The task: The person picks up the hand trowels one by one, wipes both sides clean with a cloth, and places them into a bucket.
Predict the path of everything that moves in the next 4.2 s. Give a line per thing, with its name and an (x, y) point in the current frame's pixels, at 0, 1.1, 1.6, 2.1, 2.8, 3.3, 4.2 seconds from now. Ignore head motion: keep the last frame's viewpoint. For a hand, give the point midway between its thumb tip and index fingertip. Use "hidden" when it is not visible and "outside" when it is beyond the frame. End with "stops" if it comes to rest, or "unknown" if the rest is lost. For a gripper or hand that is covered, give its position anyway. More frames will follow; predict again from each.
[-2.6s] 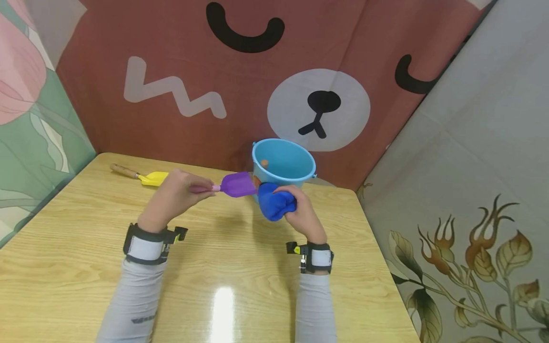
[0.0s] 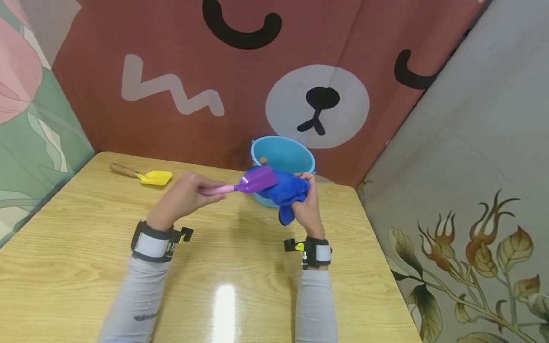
blue cloth: (286, 191) (260, 197) (257, 197) (264, 195) (277, 192) (280, 191) (263, 195)
right hand: (296, 188) (273, 191) (271, 190) (279, 193) (289, 190) (292, 189) (278, 192)

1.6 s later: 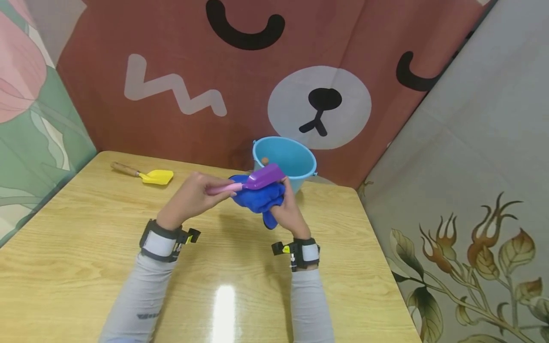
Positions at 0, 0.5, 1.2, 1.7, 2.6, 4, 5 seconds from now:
purple trowel with pink handle: (249, 184) (246, 185) (239, 185) (235, 183) (247, 183) (241, 186) (241, 182)
blue cloth: (259, 197) (266, 196) (279, 193) (282, 192) (265, 195) (282, 190) (262, 193)
left hand: (237, 192) (235, 193) (226, 193) (224, 191) (236, 190) (230, 194) (229, 189)
right hand: (272, 190) (281, 194) (290, 191) (294, 190) (280, 193) (295, 189) (278, 192)

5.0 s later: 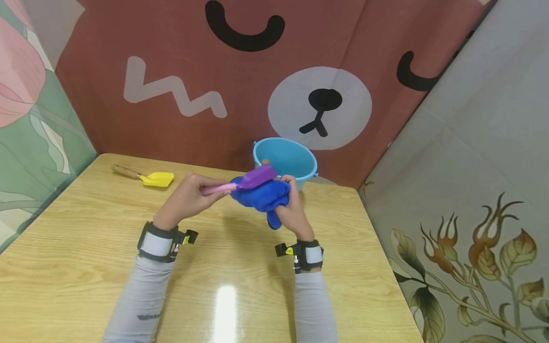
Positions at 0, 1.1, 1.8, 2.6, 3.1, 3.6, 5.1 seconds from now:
blue cloth: (263, 195) (271, 196) (287, 188) (263, 195) (261, 198) (272, 195) (254, 199)
right hand: (279, 194) (285, 194) (302, 190) (278, 195) (274, 197) (283, 194) (265, 198)

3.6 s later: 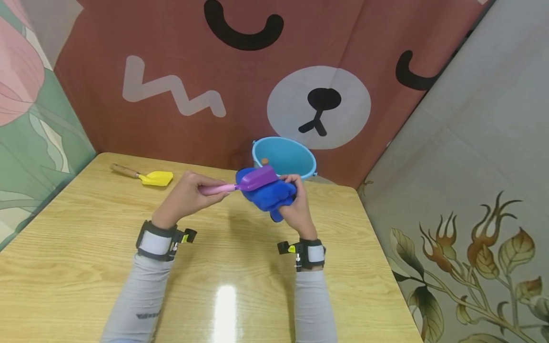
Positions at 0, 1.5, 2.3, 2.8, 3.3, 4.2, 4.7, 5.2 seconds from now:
purple trowel with pink handle: (242, 185) (238, 181) (239, 184) (239, 185) (239, 188) (250, 165) (261, 151) (270, 158)
blue cloth: (271, 194) (252, 198) (258, 198) (273, 193) (290, 189) (300, 224) stops
left hand: (229, 193) (225, 188) (226, 191) (226, 193) (227, 194) (241, 173) (260, 155) (265, 155)
right hand: (282, 193) (264, 197) (271, 196) (284, 193) (302, 190) (310, 221) (310, 225) (308, 225)

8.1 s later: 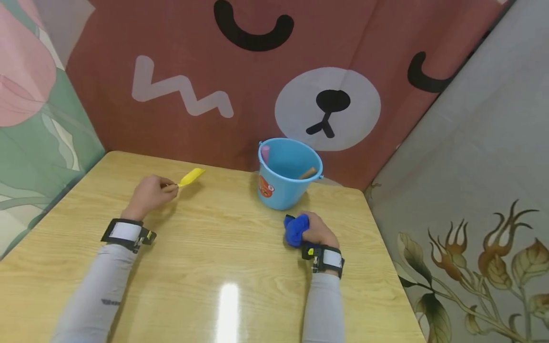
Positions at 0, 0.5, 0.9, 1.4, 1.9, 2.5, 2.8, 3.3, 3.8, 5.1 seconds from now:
yellow trowel with wooden handle: (180, 184) (216, 202) (232, 208) (248, 206) (246, 207) (246, 207) (245, 207) (245, 207) (240, 205) (245, 205)
blue cloth: (296, 229) (287, 219) (279, 204) (273, 197) (264, 203) (261, 204) (260, 203) (266, 203) (276, 202) (269, 200)
left hand: (177, 190) (213, 205) (230, 211) (245, 210) (251, 211) (248, 210) (248, 210) (244, 209) (237, 208) (242, 209)
right hand: (302, 232) (293, 217) (289, 205) (285, 199) (272, 202) (271, 205) (272, 205) (279, 206) (288, 204) (279, 195)

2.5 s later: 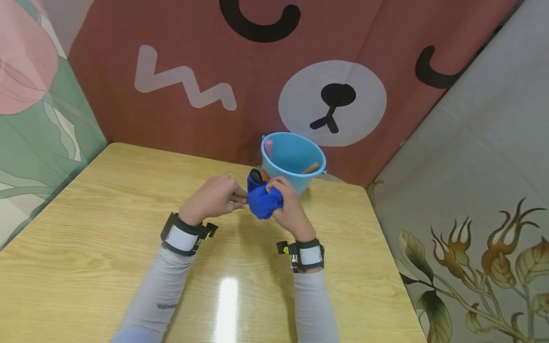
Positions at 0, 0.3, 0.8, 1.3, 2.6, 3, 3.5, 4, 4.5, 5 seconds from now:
blue cloth: (263, 198) (263, 198) (269, 197) (279, 197) (272, 195) (263, 204) (267, 201) (280, 200) (290, 199) (281, 196)
left hand: (250, 205) (250, 204) (247, 203) (240, 202) (245, 203) (244, 206) (239, 205) (241, 200) (238, 200) (245, 203)
right hand: (274, 200) (275, 200) (282, 201) (291, 199) (282, 190) (268, 202) (272, 205) (289, 204) (296, 201) (288, 193)

